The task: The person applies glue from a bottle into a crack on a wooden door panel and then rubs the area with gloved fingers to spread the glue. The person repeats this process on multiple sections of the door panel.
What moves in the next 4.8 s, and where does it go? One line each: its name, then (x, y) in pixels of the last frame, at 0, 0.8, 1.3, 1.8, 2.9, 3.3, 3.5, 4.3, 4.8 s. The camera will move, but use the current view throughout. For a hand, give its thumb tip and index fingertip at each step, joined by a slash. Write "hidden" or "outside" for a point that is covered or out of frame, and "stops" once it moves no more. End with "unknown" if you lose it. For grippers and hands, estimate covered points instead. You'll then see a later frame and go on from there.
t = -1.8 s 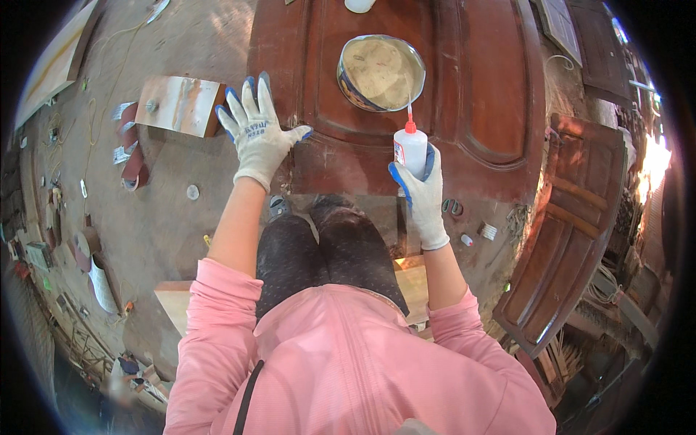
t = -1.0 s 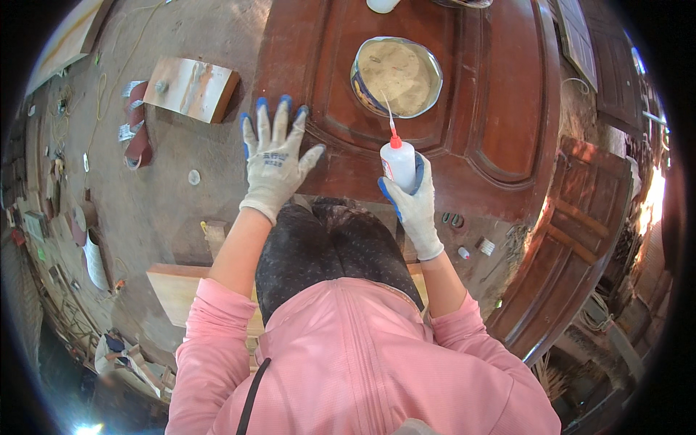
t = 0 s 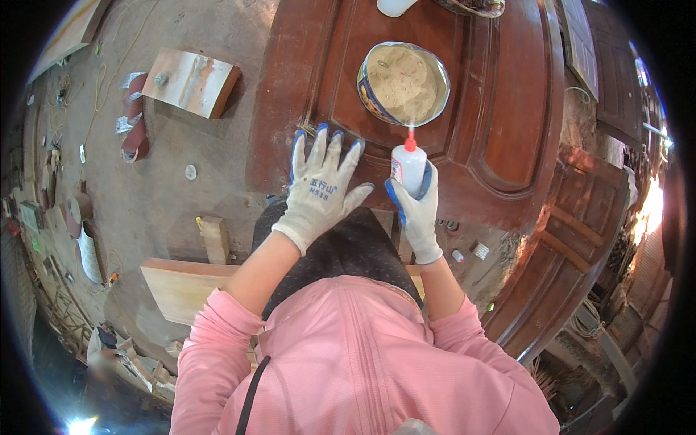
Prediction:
white glue bottle with red nozzle: (408, 169) (469, 146) (463, 148) (463, 149) (471, 146) (477, 144) stops
round metal tin of sawdust: (403, 84) (398, 73) (390, 64) (396, 63) stops
left hand: (358, 182)/(344, 136) (358, 92)/(342, 58) (351, 67)/(336, 36) (369, 47)/(357, 30) (295, 117)/(293, 109) (300, 132)/(300, 122) (297, 135)/(297, 122) (292, 127)/(297, 98) (316, 178)/(310, 136)
right hand: (389, 182)/(412, 157) (447, 141)/(476, 141) (441, 142)/(472, 141) (440, 143)/(471, 142) (447, 140)/(479, 140) (455, 136)/(484, 137) stops

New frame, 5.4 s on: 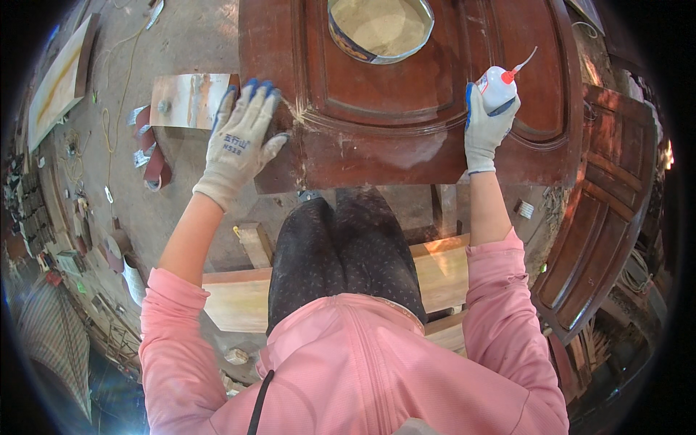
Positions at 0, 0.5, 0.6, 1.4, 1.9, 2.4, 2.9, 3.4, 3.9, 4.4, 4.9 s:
white glue bottle with red nozzle: (497, 89) (497, 89) (497, 89) (496, 89) (497, 88) (500, 90) (398, 125) (398, 115) stops
left hand: (283, 137)/(280, 93) (287, 114)/(307, 100) (286, 111)/(307, 98) (304, 148)/(288, 98) (285, 134)/(296, 97) (292, 174)/(298, 143) (264, 114)/(249, 111) stops
right hand: (468, 84)/(502, 81) (468, 83)/(504, 80) (468, 84)/(503, 81) (467, 84)/(503, 81) (470, 83)/(504, 80) (475, 86)/(507, 83) (398, 146)/(398, 100) (405, 133)/(397, 92) stops

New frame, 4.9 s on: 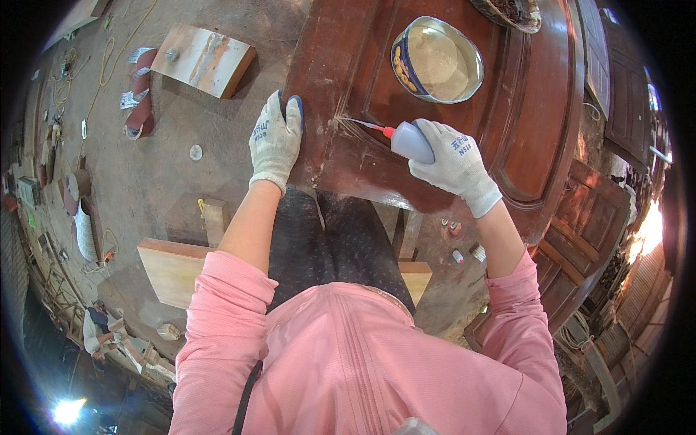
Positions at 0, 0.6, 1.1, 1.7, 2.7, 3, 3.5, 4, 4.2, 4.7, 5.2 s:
white glue bottle with red nozzle: (412, 142) (413, 142) (419, 142) (420, 145) (528, 154) (532, 164) (526, 150) (505, 223) (488, 241) (512, 212) (525, 193)
left hand: (294, 101)/(276, 94) (294, 101)/(277, 93) (294, 101)/(276, 94) (293, 101)/(276, 93) (277, 105)/(268, 97) (273, 107)/(265, 99) (267, 112)/(258, 99) (302, 87)/(279, 58) (395, 68)/(376, 27) (432, 94)/(423, 61) (450, 98)/(445, 89)
right hand: (414, 159)/(418, 123) (415, 159)/(418, 122) (420, 161)/(424, 122) (418, 165)/(428, 125) (522, 148)/(538, 148) (529, 156)/(541, 157) (524, 146)/(536, 149) (505, 218)/(518, 220) (483, 237)/(500, 238) (507, 209)/(520, 207) (524, 190)/(533, 186)

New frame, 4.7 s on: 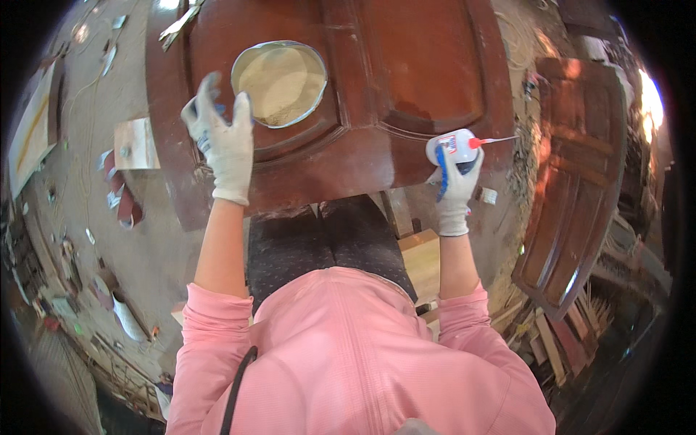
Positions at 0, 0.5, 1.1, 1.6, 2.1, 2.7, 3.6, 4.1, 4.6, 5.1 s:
white glue bottle with red nozzle: (451, 148) (463, 118) stops
left hand: (254, 96)/(229, 77) (302, 77)/(294, 72) (353, 144)/(353, 131) (397, 168)/(381, 124) (378, 172)/(362, 128) (363, 176)/(343, 131) (384, 163)/(358, 120) (383, 171)/(365, 126) (394, 166)/(378, 121) (390, 191)/(372, 146)
right hand: (441, 149)/(463, 138) (457, 117)/(470, 107) (453, 121)/(471, 108) stops

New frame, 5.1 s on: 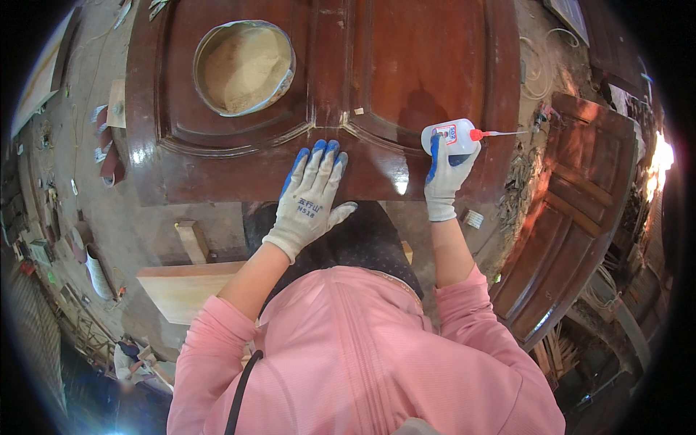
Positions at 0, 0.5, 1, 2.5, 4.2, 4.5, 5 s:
left hand: (353, 200)/(341, 148) (343, 193)/(319, 144) (350, 154)/(345, 114) (233, 72)/(233, 56) (320, 129)/(310, 118) (320, 129)/(309, 118) (341, 165)/(325, 129)

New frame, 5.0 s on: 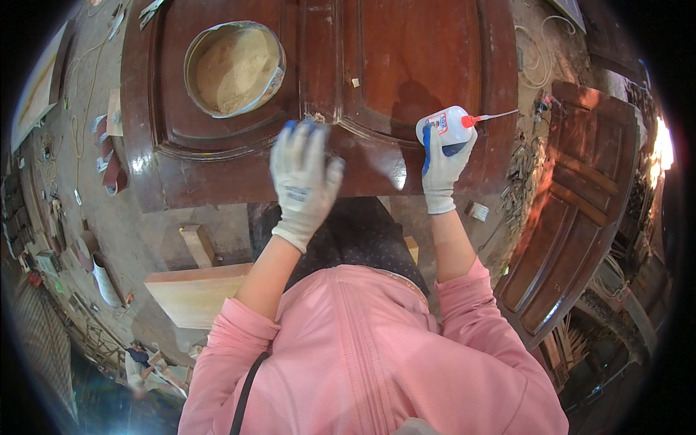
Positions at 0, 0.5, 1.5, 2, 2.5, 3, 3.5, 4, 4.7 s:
left hand: (337, 162)/(319, 127) (351, 164)/(329, 112) (334, 172)/(318, 122) (357, 178)/(332, 126) (354, 173)/(338, 122) (354, 190)/(335, 134) (349, 195)/(338, 144) (355, 196)/(347, 148) (350, 179)/(340, 134)

